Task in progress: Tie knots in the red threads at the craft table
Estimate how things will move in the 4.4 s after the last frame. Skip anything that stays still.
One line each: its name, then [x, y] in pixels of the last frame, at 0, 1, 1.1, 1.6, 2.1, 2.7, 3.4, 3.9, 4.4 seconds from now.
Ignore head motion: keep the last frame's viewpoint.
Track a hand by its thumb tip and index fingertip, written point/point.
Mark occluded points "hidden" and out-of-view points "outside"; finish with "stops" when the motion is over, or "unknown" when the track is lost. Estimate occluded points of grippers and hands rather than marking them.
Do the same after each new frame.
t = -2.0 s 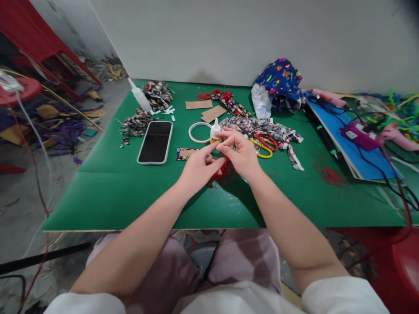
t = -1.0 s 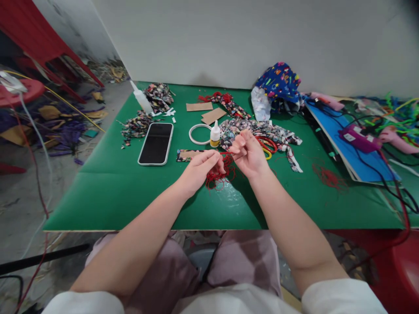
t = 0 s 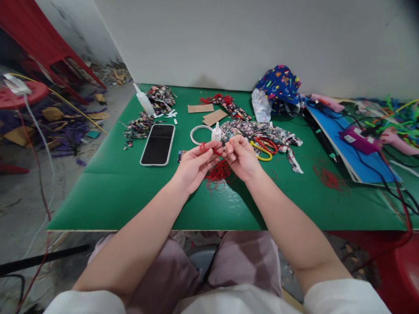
left hand: [214, 152]/[216, 143] [212, 148]/[204, 140] [212, 148]/[203, 140] [209, 147]/[200, 138] [213, 150]/[207, 139] [215, 154]/[209, 157] [221, 181]/[219, 165] [213, 164]/[213, 165] [211, 156]/[216, 143]
right hand: [232, 137]/[236, 147] [226, 141]/[231, 149] [226, 141]/[231, 149] [236, 135]/[242, 144] [245, 130]/[249, 141] [247, 130]/[252, 141] [248, 133]/[250, 140] [247, 134]/[250, 142] [221, 155]/[229, 157]

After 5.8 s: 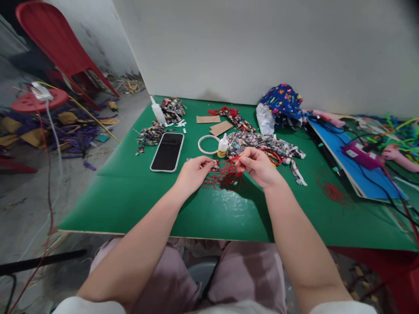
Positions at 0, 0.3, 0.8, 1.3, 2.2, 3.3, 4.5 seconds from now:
bunch of red threads: [230, 173] [229, 174] [225, 177] [219, 178] [215, 175] [216, 177] [221, 178]
left hand: [215, 163]/[217, 165] [218, 164]/[218, 165] [227, 163]/[232, 166] [217, 159]/[221, 160] [207, 154]/[210, 152] [201, 150]/[205, 149] [205, 150]/[206, 150]
right hand: [240, 159]/[245, 161] [239, 158]/[245, 162] [224, 172]/[230, 172] [219, 178]/[225, 178] [217, 181]/[224, 180] [219, 184]/[226, 182] [228, 171]/[233, 172]

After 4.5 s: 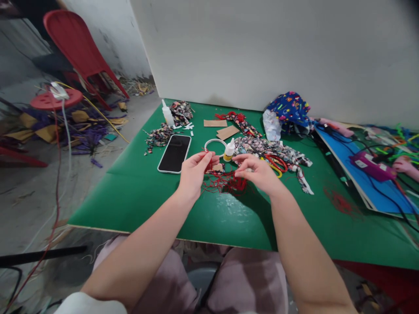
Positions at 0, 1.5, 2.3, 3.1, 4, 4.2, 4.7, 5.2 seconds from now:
left hand: [213, 153]/[214, 153] [225, 172]/[228, 173] [229, 166]/[230, 163] [230, 168]/[232, 170] [234, 172]/[232, 174] [235, 173]/[233, 175] [235, 170]/[234, 172] [232, 174]/[231, 180]
right hand: [235, 175]/[240, 177] [230, 169]/[231, 171] [230, 169]/[232, 169] [230, 168]/[233, 168] [231, 173]/[234, 172] [231, 174]/[234, 173] [233, 168]/[235, 169] [232, 168]/[234, 168]

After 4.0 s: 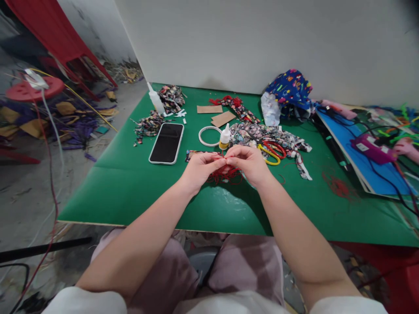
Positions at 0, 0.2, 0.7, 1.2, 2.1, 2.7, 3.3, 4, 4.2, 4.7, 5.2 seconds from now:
left hand: [229, 160]/[227, 162] [229, 162]/[228, 164] [229, 158]/[229, 161] [226, 162]/[226, 169] [223, 163]/[224, 168] [224, 160]/[223, 158] [231, 163]/[227, 154] [225, 157]/[222, 156] [224, 155]/[219, 155] [227, 159]/[222, 156] [227, 158]/[223, 155]
right hand: [225, 161]/[228, 160] [225, 162]/[228, 161] [227, 156]/[230, 157] [226, 156]/[228, 157] [225, 159]/[228, 159] [224, 156]/[226, 157] [228, 150]/[229, 154] [225, 153]/[227, 156] stops

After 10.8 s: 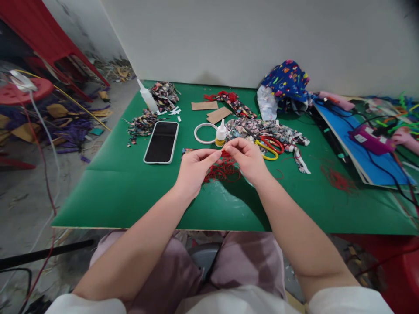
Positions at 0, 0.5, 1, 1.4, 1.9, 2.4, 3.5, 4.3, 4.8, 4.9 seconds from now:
bunch of red threads: [222, 167] [218, 169] [221, 166] [221, 166] [220, 169] [221, 170] [228, 154] [249, 158] [280, 154] [281, 155]
left hand: [222, 152]/[222, 153] [216, 147]/[215, 151] [219, 149]/[218, 151] [220, 150]/[219, 152] [221, 150]/[220, 152] [223, 152]/[222, 154] [219, 161]/[221, 164] [261, 154]/[259, 163] [257, 167]/[262, 161] [268, 154]/[271, 167]
right hand: [225, 147]/[225, 150] [217, 158]/[216, 150] [219, 153]/[221, 150] [222, 150]/[223, 149] [217, 157]/[217, 149] [220, 154]/[218, 148] [252, 120]/[247, 123] [257, 135]/[251, 139] [284, 138]/[277, 143] [284, 142]/[278, 147]

